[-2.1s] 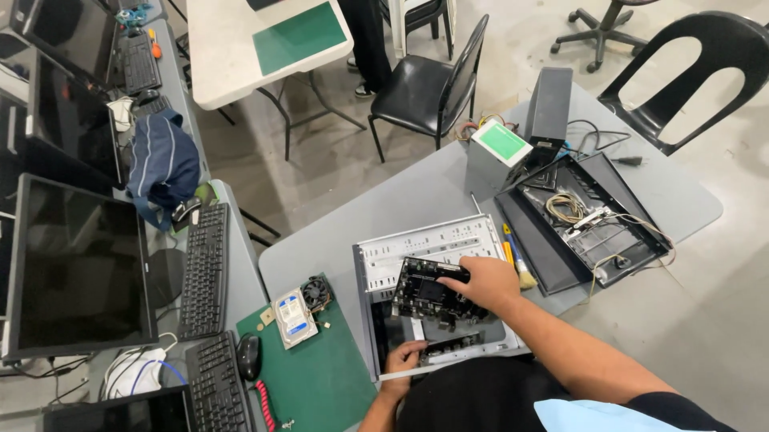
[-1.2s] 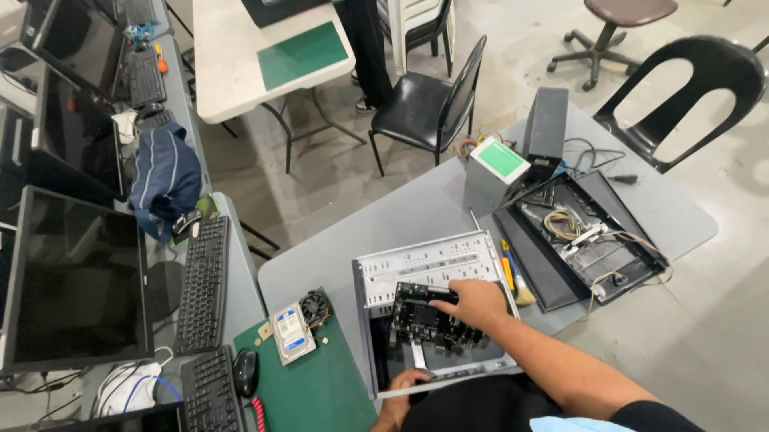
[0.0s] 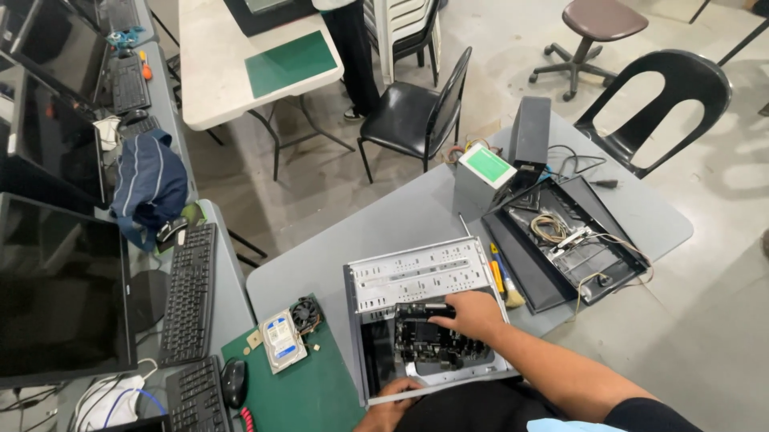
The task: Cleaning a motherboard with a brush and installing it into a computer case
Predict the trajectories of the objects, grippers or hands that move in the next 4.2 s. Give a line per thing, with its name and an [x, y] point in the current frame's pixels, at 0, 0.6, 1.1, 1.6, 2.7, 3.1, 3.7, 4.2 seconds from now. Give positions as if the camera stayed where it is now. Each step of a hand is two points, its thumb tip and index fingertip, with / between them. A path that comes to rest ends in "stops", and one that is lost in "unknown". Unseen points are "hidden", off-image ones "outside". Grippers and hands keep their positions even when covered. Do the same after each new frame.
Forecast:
left hand: [416, 390]/[422, 388] [413, 400]/[422, 391] [428, 405]/[434, 393] [428, 404]/[437, 390] [422, 405]/[420, 394] [411, 401]/[416, 391] stops
right hand: [431, 319]/[458, 315] [426, 326]/[447, 313] [425, 310]/[436, 282] [421, 306]/[428, 284] [425, 310]/[447, 309] [421, 310]/[445, 310] [424, 322]/[444, 310] [426, 326]/[446, 315]

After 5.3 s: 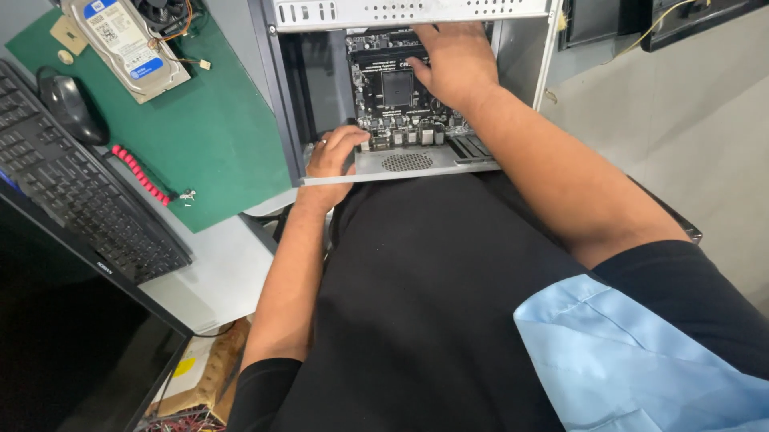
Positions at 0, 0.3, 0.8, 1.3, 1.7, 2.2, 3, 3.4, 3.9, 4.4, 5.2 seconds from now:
left hand: [344, 169]/[367, 139] [344, 171]/[367, 141] [342, 169]/[366, 141] [339, 169]/[365, 140] [339, 172]/[362, 139] [340, 172]/[359, 137] [342, 167]/[362, 136] [339, 168]/[362, 135] [339, 166]/[360, 135] [337, 166]/[357, 135] [434, 152]/[429, 150]
right hand: [410, 59]/[417, 26] [418, 114]/[419, 25] [432, 138]/[415, 32] [434, 147]/[408, 35] [434, 148]/[408, 35] [432, 148]/[409, 36] [433, 146]/[407, 35] [433, 144]/[406, 32] [426, 144]/[404, 37] [426, 144]/[408, 37] [405, 67]/[416, 40]

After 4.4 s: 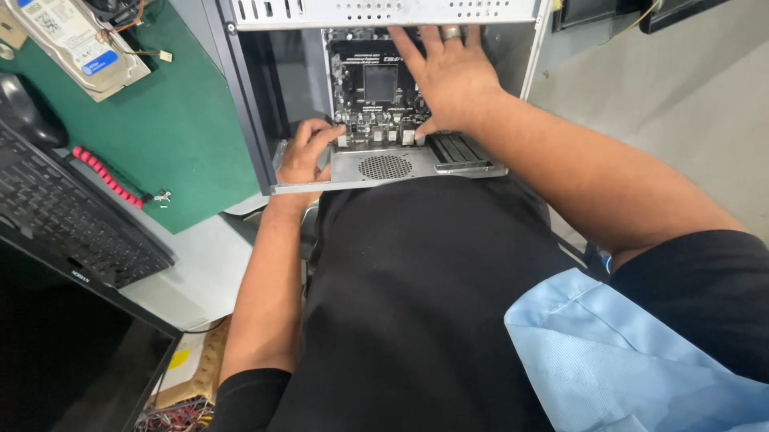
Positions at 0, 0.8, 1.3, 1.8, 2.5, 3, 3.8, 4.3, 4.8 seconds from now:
black motherboard: [400, 83] [396, 81] [393, 87] [396, 91] [395, 90] [395, 94] [392, 102] stops
open metal computer case: [384, 44] [380, 41] [370, 50] [369, 47] [373, 45] [381, 55] stops
left hand: [321, 163]/[341, 130] [423, 152]/[418, 147] [420, 147]/[419, 145] [425, 152]/[417, 159] [409, 150]/[413, 138] [323, 83]/[322, 62] [329, 116]/[340, 121] [328, 122]/[338, 125] [330, 111]/[335, 120]
right hand: [415, 139]/[393, 24] [390, 56]/[402, 25] [387, 65]/[403, 46] [388, 71]/[392, 38] [386, 87]/[386, 27] [387, 77]/[385, 15] [384, 91]/[376, 34] [382, 95]/[375, 34] [379, 96]/[371, 33]

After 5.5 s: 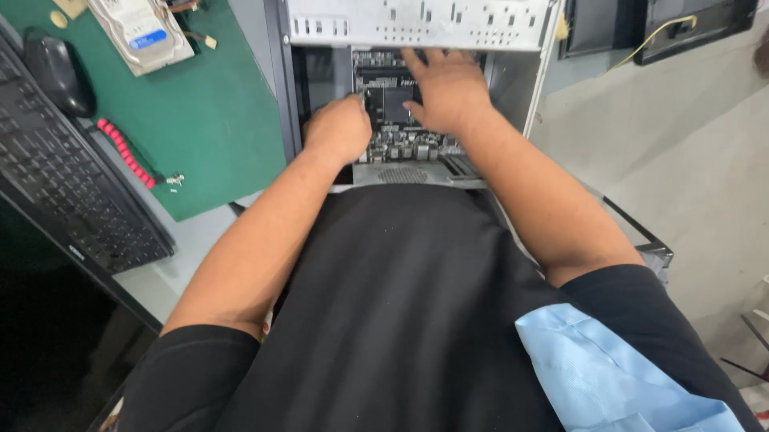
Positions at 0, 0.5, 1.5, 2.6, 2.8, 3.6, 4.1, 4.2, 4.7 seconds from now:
left hand: [355, 112]/[361, 124] [357, 112]/[360, 115] [358, 106]/[354, 101] [375, 120]/[348, 138] [373, 130]/[350, 141] [367, 151]/[356, 137] [363, 147]/[347, 150] [361, 145]/[346, 150] [375, 136]/[373, 141]
right hand: [404, 104]/[404, 44] [405, 106]/[401, 45] [413, 84]/[415, 51] [437, 89]/[427, 47] [438, 93]/[430, 49] [439, 109]/[430, 37] [443, 120]/[429, 35] [443, 118]/[426, 36] [436, 94]/[438, 36]

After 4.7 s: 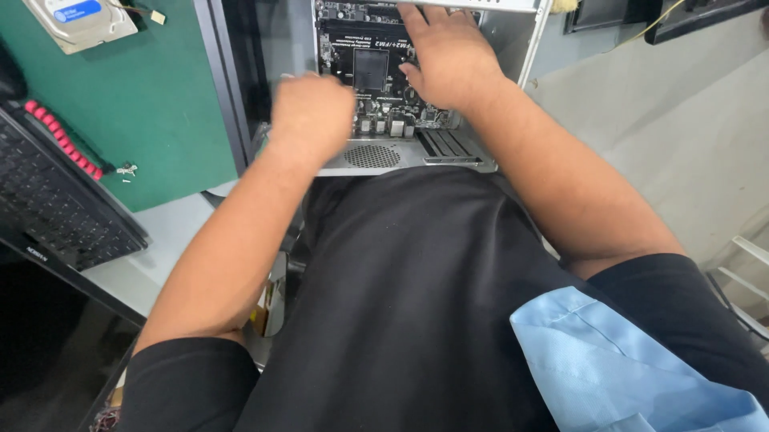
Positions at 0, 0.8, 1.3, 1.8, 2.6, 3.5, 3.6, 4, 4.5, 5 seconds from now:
open metal computer case: [379, 25] [379, 25] [379, 25] [379, 25] [379, 25] [385, 32] stops
left hand: [340, 115]/[339, 120] [402, 130]/[388, 140] [384, 131]/[374, 141] [392, 134]/[377, 139] [383, 135]/[370, 142] [330, 167]/[321, 167] [330, 165]/[320, 165] [332, 174]/[325, 168] stops
right hand: [404, 65]/outside [435, 130]/[422, 140] [433, 134]/[418, 143] [430, 136]/[415, 145] [429, 138]/[419, 145] [427, 141]/[410, 148] [427, 140]/[411, 146] [429, 147]/[421, 147] [434, 151]/[422, 151] [425, 149]/[418, 151]

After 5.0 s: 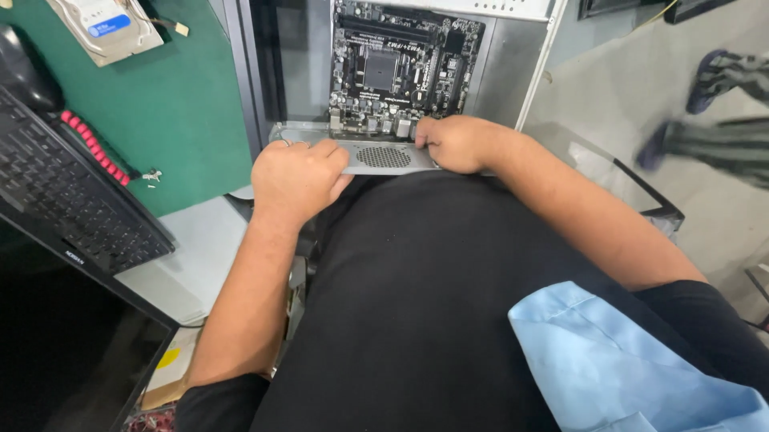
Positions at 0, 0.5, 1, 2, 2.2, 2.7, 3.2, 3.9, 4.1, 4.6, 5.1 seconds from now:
left hand: [345, 172]/[333, 163] [346, 171]/[328, 166] [348, 167]/[331, 163] [345, 165]/[329, 160] [343, 164]/[327, 161] [344, 158]/[326, 160] [341, 155]/[323, 161] [337, 160]/[322, 161] [339, 157]/[322, 163] [333, 149]/[324, 161] [338, 154]/[326, 163]
right hand: [432, 141]/[426, 144] [391, 61]/[404, 1] [405, 65]/[394, 2] [408, 72]/[401, 9] [402, 79]/[400, 6] [388, 72]/[405, 22] [398, 66]/[397, 11] [397, 68]/[399, 10] [398, 67]/[396, 7] [400, 65]/[399, 18] [402, 73]/outside

